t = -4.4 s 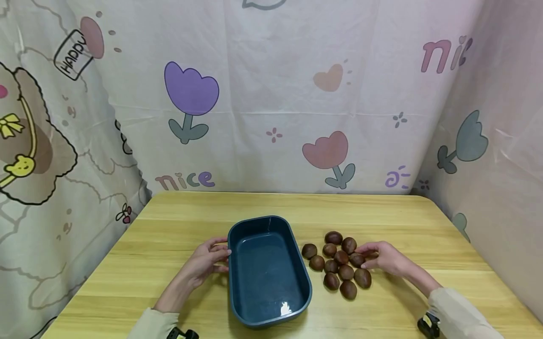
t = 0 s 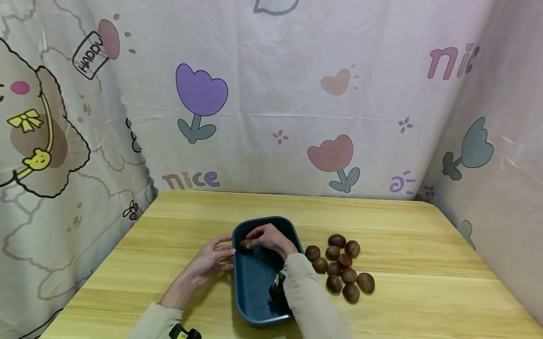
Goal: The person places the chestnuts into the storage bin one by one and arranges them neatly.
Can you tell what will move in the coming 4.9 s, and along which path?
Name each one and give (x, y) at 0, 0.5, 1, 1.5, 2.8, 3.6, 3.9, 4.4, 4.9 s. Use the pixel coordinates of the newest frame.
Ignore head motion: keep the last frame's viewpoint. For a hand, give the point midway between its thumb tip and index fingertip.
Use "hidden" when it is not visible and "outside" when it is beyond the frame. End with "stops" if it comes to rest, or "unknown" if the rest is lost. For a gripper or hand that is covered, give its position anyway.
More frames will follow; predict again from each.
brown chestnut: (352, 249) (352, 249) (352, 249) hidden (352, 248) (353, 247) (351, 239) (339, 223) (321, 205)
right hand: (240, 245) (236, 232) (236, 210) (283, 212) (348, 252) (348, 253) (346, 243) (332, 223) (315, 205)

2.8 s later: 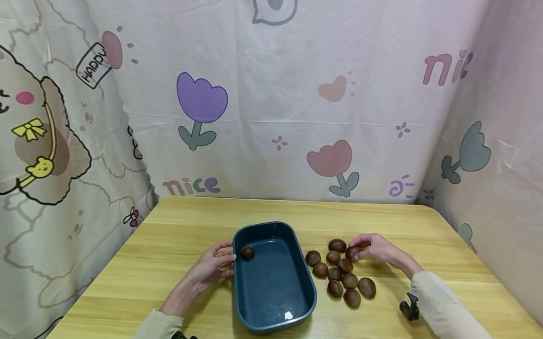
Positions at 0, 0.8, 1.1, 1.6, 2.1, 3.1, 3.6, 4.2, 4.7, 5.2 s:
brown chestnut: (352, 252) (354, 251) (351, 243) (339, 227) (320, 209) (273, 212) (261, 225) (259, 239) (261, 245) (262, 248)
right hand: (348, 256) (349, 257) (346, 247) (332, 227) (314, 210) (266, 213) (253, 226) (251, 241) (253, 246) (254, 238)

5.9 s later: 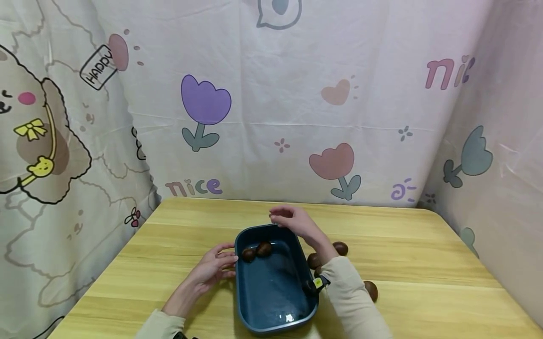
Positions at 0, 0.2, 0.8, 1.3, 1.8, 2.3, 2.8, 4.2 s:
brown chestnut: (340, 248) (340, 248) (340, 248) (340, 248) (339, 248) (339, 248) (338, 243) (294, 202)
right hand: (265, 217) (272, 218) (306, 230) (329, 241) (335, 251) (335, 252) (333, 246) (290, 204)

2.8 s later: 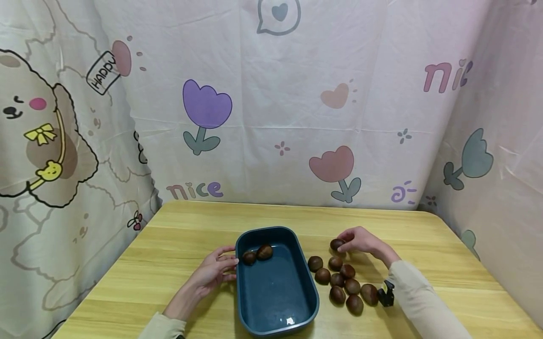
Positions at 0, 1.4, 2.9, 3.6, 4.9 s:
brown chestnut: (338, 245) (294, 204) (270, 242) (276, 247) (279, 249)
right hand: (333, 248) (290, 206) (263, 243) (265, 240) (339, 267)

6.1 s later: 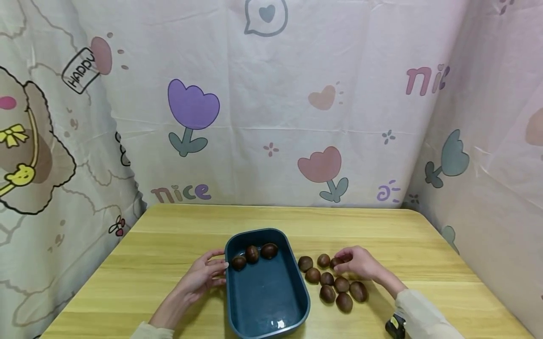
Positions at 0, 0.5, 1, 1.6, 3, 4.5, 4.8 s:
brown chestnut: (337, 263) (331, 250) (312, 237) (289, 217) (246, 248) (242, 266) (242, 268)
right hand: (330, 269) (325, 253) (305, 240) (282, 218) (238, 251) (235, 263) (244, 239)

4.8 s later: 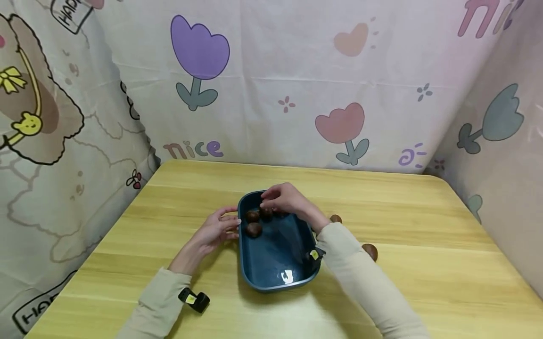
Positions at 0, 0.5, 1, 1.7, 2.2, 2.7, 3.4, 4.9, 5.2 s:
brown chestnut: (336, 219) (336, 219) (336, 219) (336, 221) (336, 221) (330, 211) (313, 187) (265, 211) (265, 221)
right hand: (256, 203) (293, 193) (319, 209) (328, 221) (328, 223) (323, 212) (307, 186) (259, 210) (258, 221)

